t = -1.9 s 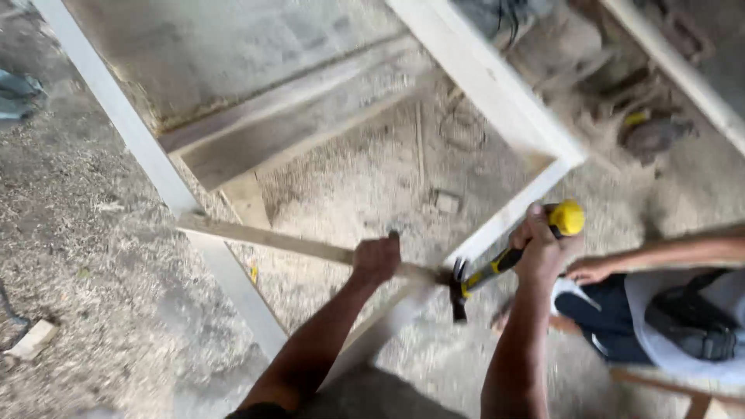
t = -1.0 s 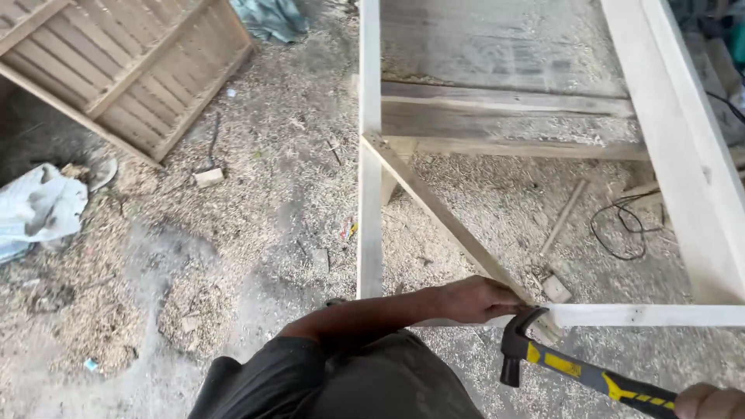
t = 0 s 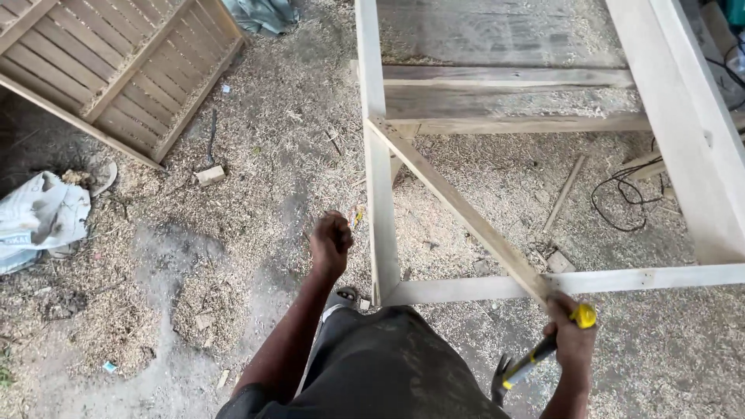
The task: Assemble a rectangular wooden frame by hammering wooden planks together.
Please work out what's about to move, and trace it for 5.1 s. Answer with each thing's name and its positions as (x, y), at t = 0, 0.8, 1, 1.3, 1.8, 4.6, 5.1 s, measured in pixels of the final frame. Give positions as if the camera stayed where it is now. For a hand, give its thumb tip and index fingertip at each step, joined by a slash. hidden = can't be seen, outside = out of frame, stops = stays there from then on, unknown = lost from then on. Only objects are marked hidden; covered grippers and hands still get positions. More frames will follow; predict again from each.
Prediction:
yellow and black claw hammer: (536, 354) (509, 411) (529, 401) (563, 390) (710, 141) hidden (469, 64)
thin wooden strip: (463, 211) (448, 249) (457, 242) (482, 226) (510, 59) (387, 46) (329, 158)
left hand: (332, 218)/(336, 221) (420, 335)/(429, 338) (460, 323)/(476, 312) (503, 261)/(490, 278) (547, 37)/(558, 91) outside (271, 147)/(287, 148)
right hand: (549, 305)/(553, 295) (505, 359)/(504, 346) (529, 345)/(531, 326) (566, 341)/(580, 307) outside unknown

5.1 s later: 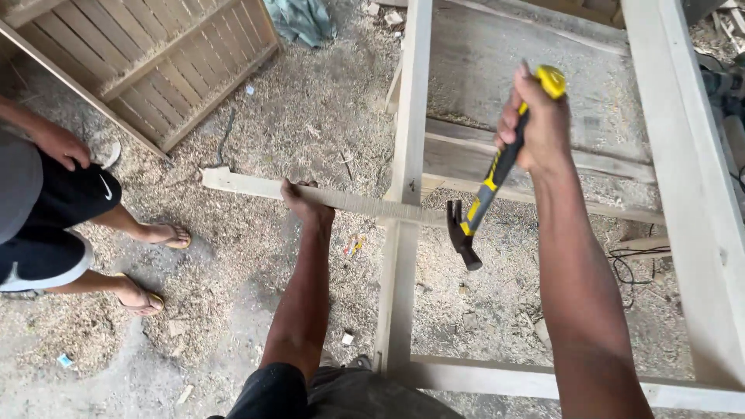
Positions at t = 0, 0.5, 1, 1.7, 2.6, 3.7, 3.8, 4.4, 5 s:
yellow and black claw hammer: (498, 172) (435, 132) (437, 126) (452, 150) (533, 239) (479, 276) (462, 274) (444, 212) (421, 176)
thin wooden strip: (338, 200) (309, 181) (287, 171) (287, 180) (369, 139) (425, 85) (425, 85) (432, 94) (421, 109)
metal nail: hidden hidden hidden hidden (442, 182) hidden hidden (344, 122) hidden
left hand: (282, 180)/(298, 183) (261, 178)/(278, 187) (256, 172)/(270, 182) (255, 175)/(269, 178) (306, 127)/(321, 132) (403, 244)/(410, 242) (398, 225)/(407, 224) (351, 84)/(355, 92) (360, 121)/(369, 123)
right hand: (523, 68)/(521, 102) (423, 50)/(434, 68) (425, 48)/(435, 64) (466, 66)/(472, 74) (656, 249)/(642, 248) (573, 280)/(570, 282) (529, 257)/(526, 267) (485, 206)/(490, 215) (464, 170)/(472, 176)

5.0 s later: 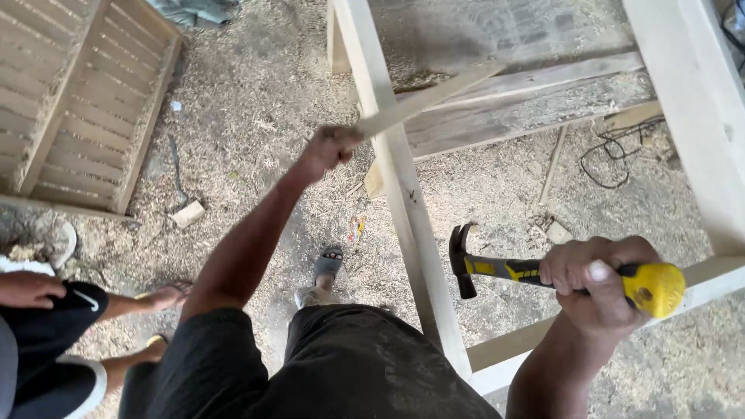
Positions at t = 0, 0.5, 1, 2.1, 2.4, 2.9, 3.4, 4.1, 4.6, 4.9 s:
yellow and black claw hammer: (530, 271) (452, 173) (404, 139) (428, 142) (412, 138) (485, 132) (581, 176) (471, 228) (480, 234) (472, 256)
thin wooden strip: (419, 102) (414, 226) (412, 226) (435, 218) (417, 223) (414, 210) (434, 197) (405, 160) (410, 168) (405, 178)
left hand: (352, 141)/(361, 137) (330, 268)/(340, 261) (324, 260)/(333, 260) (301, 250)/(312, 259) (300, 253)/(313, 253) (305, 251)/(314, 256) (309, 267)/(326, 264) (301, 228)/(307, 225) (297, 231)/(312, 223) (299, 233)/(308, 233)
right hand: (598, 267)/(605, 267) (439, 80)/(448, 91) (359, 64)/(377, 74) (397, 54)/(402, 62) (378, 62)/(388, 72) (557, 38)/(566, 59) (682, 178)/(655, 160) (515, 276)/(513, 272) (527, 273)/(518, 276) (513, 294)/(513, 293)

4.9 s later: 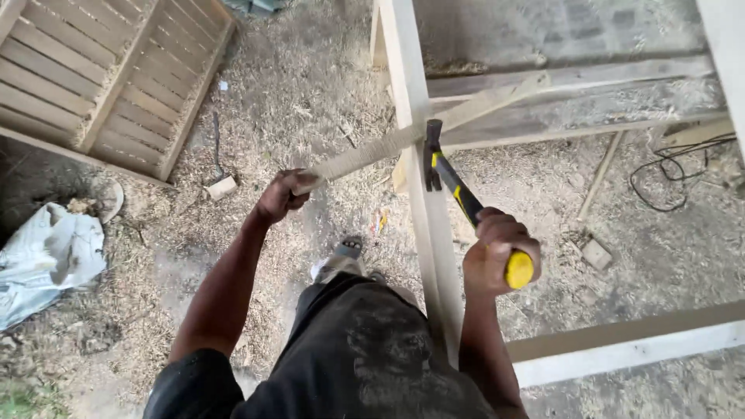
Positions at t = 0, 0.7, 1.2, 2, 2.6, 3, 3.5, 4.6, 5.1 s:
yellow and black claw hammer: (463, 198) (447, 105) (449, 105) (450, 211) (472, 192) (475, 173) (491, 157) (476, 174) (440, 188)
thin wooden strip: (419, 132) (405, 148) (406, 161) (422, 150) (422, 120) (415, 131) (497, 2) (420, 123) (407, 131)
left hand: (307, 178)/(318, 182) (288, 182)/(302, 188) (283, 180)/(300, 184) (295, 183)/(310, 184) (304, 180)/(317, 176) (317, 183)/(313, 182) (415, 96)/(413, 82) (360, 165)/(370, 130) (353, 165)/(373, 133)
right hand: (501, 241)/(503, 243) (459, 105)/(463, 112) (543, 112)/(520, 110) (466, 307)/(452, 299) (528, 270)/(504, 266) (503, 224)/(506, 229) (508, 202)/(507, 214) (548, 262)/(540, 247) (456, 267)/(454, 262)

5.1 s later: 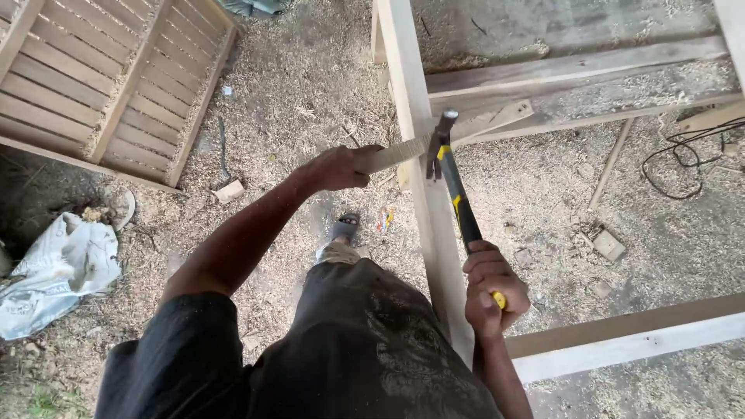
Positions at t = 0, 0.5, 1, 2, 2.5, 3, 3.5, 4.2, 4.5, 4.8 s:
yellow and black claw hammer: (461, 209) (479, 167) (524, 146) (495, 159) (493, 180) (539, 139) (522, 152) (480, 184) (484, 179) (535, 155)
thin wooden strip: (419, 145) (415, 141) (410, 140) (392, 156) (191, 96) (241, 90) (421, 149) (433, 127) (447, 117) (439, 109)
left hand: (367, 182)/(385, 150) (365, 179)/(381, 141) (347, 186)/(362, 152) (330, 208)/(332, 162) (218, 122)/(193, 113) (258, 151)/(241, 139) (383, 152)/(412, 131) (397, 136)/(433, 119) (406, 132)/(437, 112) (405, 126)/(439, 103)
right hand: (482, 289)/(479, 282) (548, 152)/(531, 165) (659, 108)/(633, 111) (554, 104)/(553, 111) (540, 124)/(542, 131) (627, 86)/(624, 91) unknown

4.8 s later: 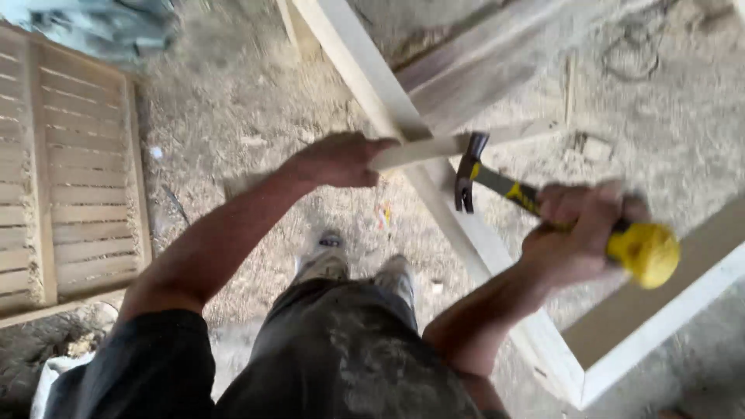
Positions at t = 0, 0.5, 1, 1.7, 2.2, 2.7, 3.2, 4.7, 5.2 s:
yellow and black claw hammer: (536, 200) (527, 217) (516, 224) (521, 186) (484, 186) (488, 178) (395, 86) (603, 245) (585, 189)
thin wooden strip: (402, 155) (420, 150) (390, 169) (362, 168) (386, 124) (436, 104) (364, 104) (501, 68) (501, 68)
left hand: (375, 186)/(397, 147) (367, 185)/(387, 146) (343, 204)/(362, 168) (332, 204)/(340, 166) (400, 192)/(381, 167) (458, 183)/(442, 139) (401, 155)/(393, 134) (513, 205)/(539, 183) (480, 192)/(495, 171)
right hand: (595, 201)/(594, 222) (581, 304)/(554, 280) (554, 302)/(556, 298) (610, 215)/(596, 212) (520, 172)/(534, 160) (535, 152)/(548, 129) (405, 44)/outside (644, 180)/(637, 191) (592, 100)/(593, 125)

